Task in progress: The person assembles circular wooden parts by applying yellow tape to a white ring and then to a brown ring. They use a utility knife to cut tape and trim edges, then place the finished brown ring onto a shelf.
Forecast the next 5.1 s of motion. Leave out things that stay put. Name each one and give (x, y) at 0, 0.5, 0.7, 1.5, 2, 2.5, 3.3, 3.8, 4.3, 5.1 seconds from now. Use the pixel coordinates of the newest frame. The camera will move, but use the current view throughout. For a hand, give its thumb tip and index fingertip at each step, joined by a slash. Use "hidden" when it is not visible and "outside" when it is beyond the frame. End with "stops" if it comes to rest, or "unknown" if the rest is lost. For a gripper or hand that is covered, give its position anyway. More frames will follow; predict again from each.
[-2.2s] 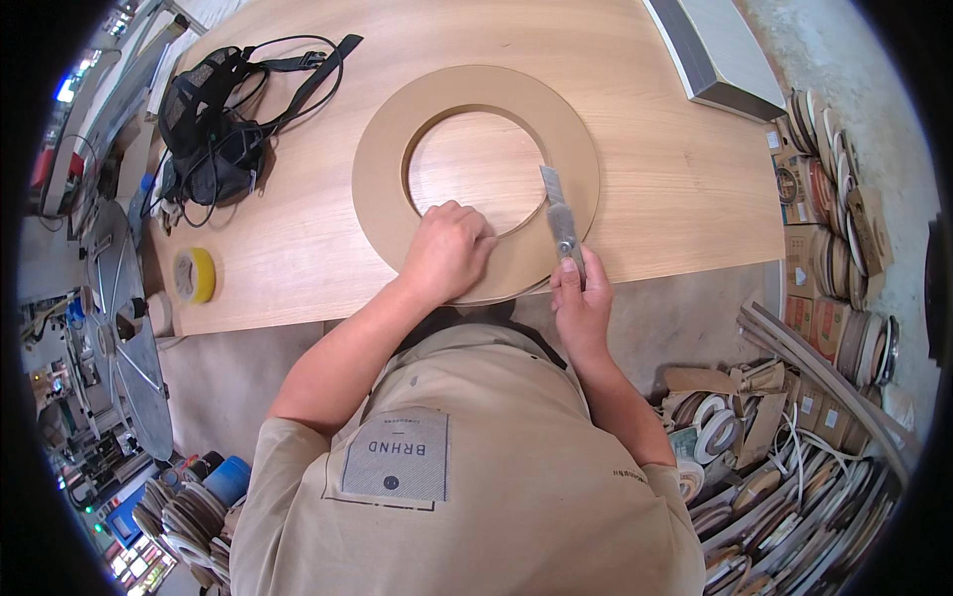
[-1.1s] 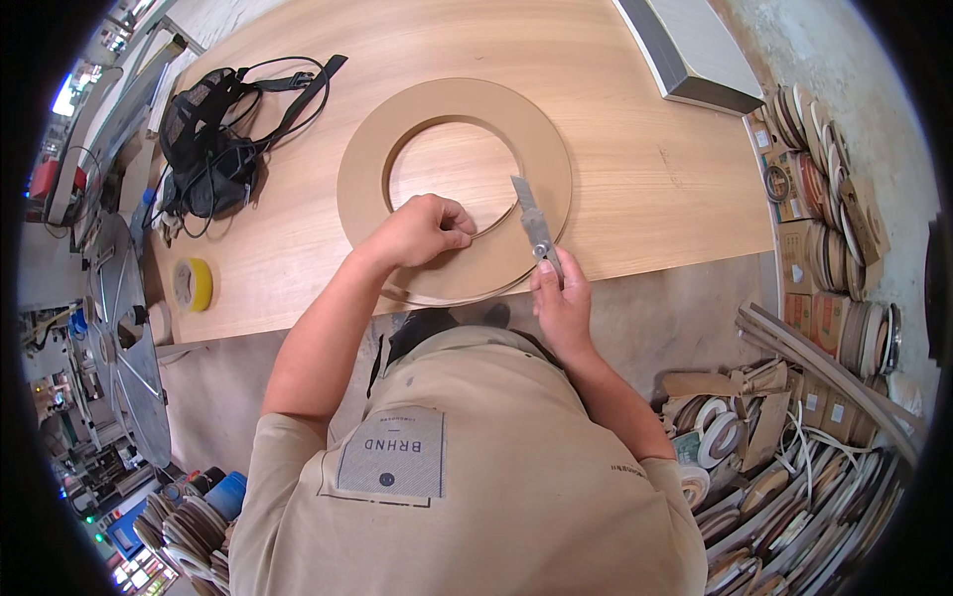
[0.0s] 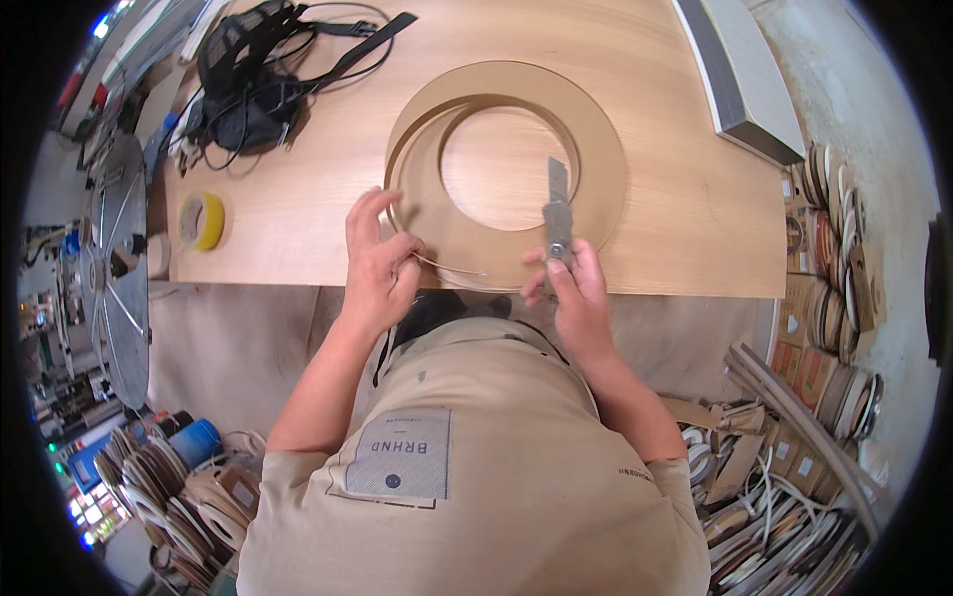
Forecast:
brown ring-shaped coil of edge banding: (506, 171) (501, 170) (495, 171) (498, 173) (497, 171) (500, 170) (513, 172) (512, 173) (504, 166) (488, 153)
silver utility knife: (558, 223) (386, 223) (362, 221) (338, 252) (340, 247) (346, 248) (353, 252) (365, 257) (340, 196) (389, 132)
short brown strip with white label: hidden (401, 278) (375, 280) (332, 290) (332, 292) (330, 289) (340, 284) (332, 282) (352, 275) (330, 236)
left hand: (406, 256)/(419, 243) (386, 243)/(376, 219) (369, 245)/(372, 232) (342, 257)/(349, 274) (342, 253)/(344, 280) (342, 247)/(342, 278) (356, 247)/(351, 274) (349, 243)/(346, 272) (350, 234)/(357, 249) (370, 176)/(378, 185)
right hand: (549, 258)/(547, 242) (404, 249)/(408, 234) (382, 243)/(387, 229) (394, 281)/(385, 255) (392, 278)/(393, 264) (397, 275)/(399, 268) (395, 273)/(400, 264) (407, 282)/(409, 275) (381, 227)/(382, 206) (395, 168)/(405, 156)

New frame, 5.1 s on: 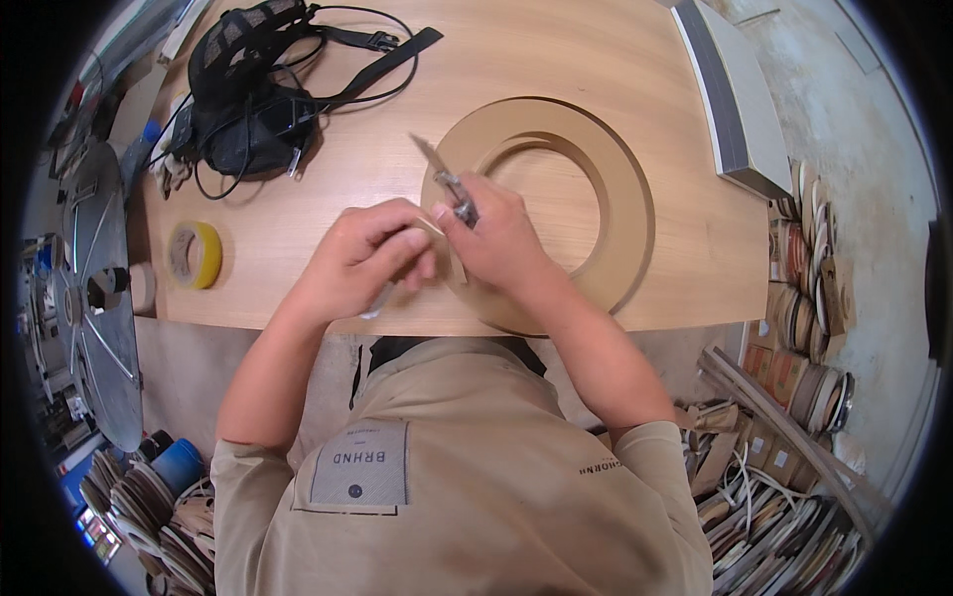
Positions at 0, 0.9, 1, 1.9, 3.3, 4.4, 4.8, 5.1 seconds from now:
silver utility knife: (453, 189) (494, 249) (497, 245) (511, 249) (269, 215) stops
short brown strip with white label: (380, 298) (392, 285) (385, 291) (376, 290) (294, 332) (365, 340) (457, 349) (497, 351)
left hand: (423, 232)/(431, 242) (436, 211)/(436, 224) (424, 218)/(425, 231) (349, 215)/(391, 224) (213, 328)/(241, 278) (290, 337)/(321, 296) (418, 337)/(431, 342) (469, 346)/(468, 346)
right hand: (436, 215)/(447, 202) (511, 247)/(505, 238) (506, 246)/(503, 237) (504, 269)/(498, 267) (349, 333)/(345, 332) (426, 350)/(430, 351) (502, 366)/(503, 364) (556, 339)/(566, 321)

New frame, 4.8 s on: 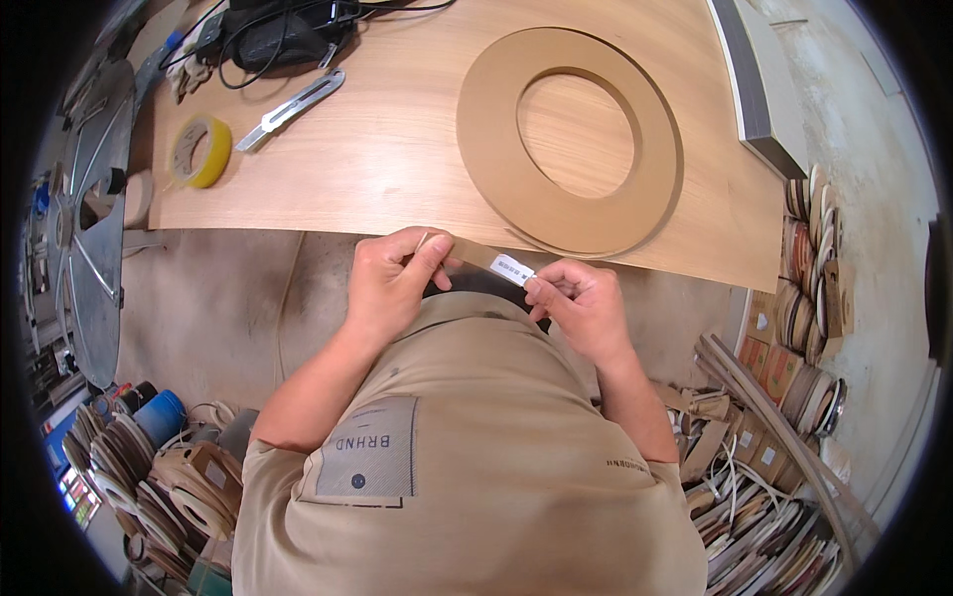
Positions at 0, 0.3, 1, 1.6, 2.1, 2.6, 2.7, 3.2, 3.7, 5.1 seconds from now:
short brown strip with white label: (482, 258) (521, 272) (525, 245) (537, 262) (539, 266) (521, 270) (520, 271) (521, 267) (493, 235) hidden
left hand: (443, 236)/(455, 247) (491, 263)/(490, 265) (513, 237)/(511, 229) (501, 250)/(500, 242) (506, 256)/(508, 245) (491, 267)/(486, 253) (490, 272)/(484, 259) (487, 268)/(482, 258) (459, 222)/(460, 209) (452, 177)/(520, 142)
right hand: (529, 284)/(529, 283) (586, 264)/(597, 245) (549, 255)/(555, 199) (627, 263)/(632, 244) (580, 284)/(576, 268) (562, 269)/(561, 258) (558, 266)/(558, 254) (547, 264)/(542, 256) (509, 233)/(500, 213) (481, 199)/(527, 141)

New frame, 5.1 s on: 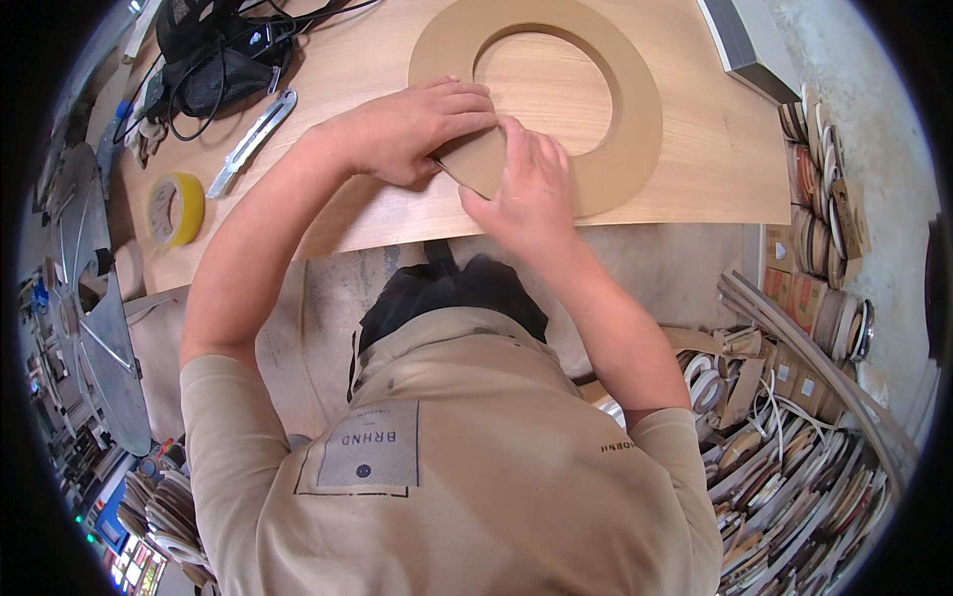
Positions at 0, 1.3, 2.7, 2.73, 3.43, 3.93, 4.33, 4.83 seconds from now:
brown ring-shaped coil of edge banding: (536, 101) (512, 75) (490, 110) stops
yellow tape roll: (176, 210) (176, 210) (533, 206) (534, 208) (534, 195) (535, 199) (518, 204) (509, 206)
short brown strip with white label: hidden (531, 240) (463, 247) stops
left hand: (431, 170)/(494, 118) (533, 201)/(541, 171) (446, 222)/(485, 169) (447, 223)/(485, 171) (443, 222)/(479, 174) (443, 225)/(478, 164) (449, 222)/(487, 144) (446, 224)/(482, 150)
right hand: (467, 186)/(500, 115) (160, 196)/(166, 179) (578, 156)/(558, 172) (575, 156)/(556, 172) (552, 170)/(577, 153) (555, 175)/(581, 159) (525, 183)/(564, 167) (501, 192)/(554, 164)

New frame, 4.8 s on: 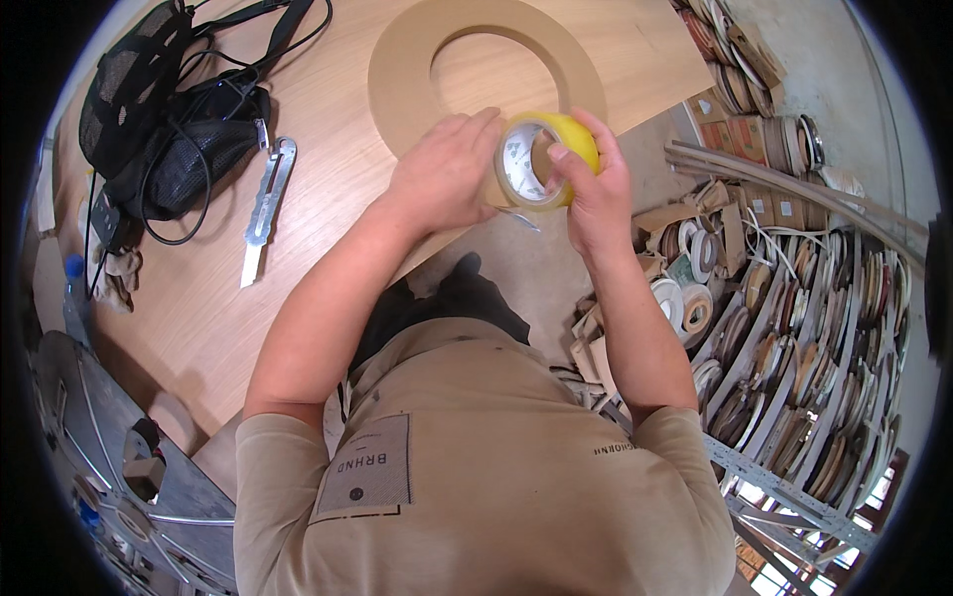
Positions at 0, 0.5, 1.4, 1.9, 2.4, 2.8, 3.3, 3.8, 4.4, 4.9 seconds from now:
brown ring-shaped coil of edge banding: (487, 94) (489, 95) (495, 96) (512, 86) (552, 65) (554, 61) (546, 54) (534, 59) (544, 55) (536, 52)
yellow tape roll: (546, 159) (541, 164) (541, 232) (554, 262) (530, 177) (510, 149) (577, 242) (580, 246) (516, 162) (454, 128)
short brown strip with white label: (515, 216) (518, 214) (518, 202) (518, 195) (581, 142) (576, 132) (569, 129) (559, 140) (574, 129) (555, 137)
left hand: (485, 200)/(496, 125) (487, 196)/(494, 144) (474, 193)/(491, 139) (487, 185)/(499, 124) (538, 135)/(528, 81) (533, 126)/(529, 76) (526, 118)/(525, 73) (518, 123)/(516, 73) (536, 121)/(521, 73) (513, 122)/(523, 60)
right hand: (548, 149)/(564, 114) (528, 173)/(558, 125) (519, 255)/(553, 188) (533, 290)/(569, 220) (507, 212)/(516, 179) (509, 161)/(498, 132) (577, 243)/(548, 225) (583, 255)/(554, 223) (516, 182)/(506, 158) (469, 122)/(472, 107)

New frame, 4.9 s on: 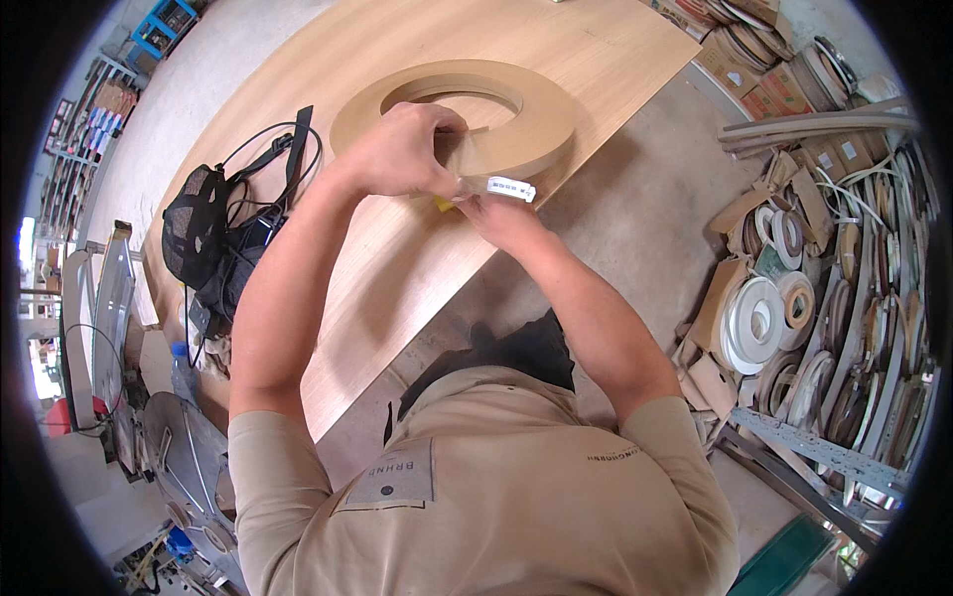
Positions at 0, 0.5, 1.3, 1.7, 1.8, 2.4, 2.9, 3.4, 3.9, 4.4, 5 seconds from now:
brown ring-shaped coil of edge banding: (453, 121) (451, 98) (443, 106) stops
yellow tape roll: (445, 203) (423, 96) (441, 104) stops
short brown strip with white label: (493, 186) (482, 171) (467, 186) (455, 195) stops
left hand: (452, 189)/(454, 130) (450, 182)/(448, 128) (452, 196)/(464, 139) (432, 183)/(444, 147) (431, 177)/(447, 151) (426, 154)/(424, 143) (428, 153)/(421, 146) (427, 147)/(421, 142) (428, 150)/(424, 130) (442, 204)/(425, 148) (447, 198)/(434, 144)
right hand: (451, 195)/(457, 179) (440, 166)/(443, 152) (471, 165)/(475, 135) (478, 159)/(474, 138) (478, 153)/(475, 134) (443, 124)/(441, 115) (447, 127)/(443, 110) (471, 140)/(464, 129) (467, 143)/(462, 127) (473, 141)/(462, 113) (415, 105)/(450, 74)

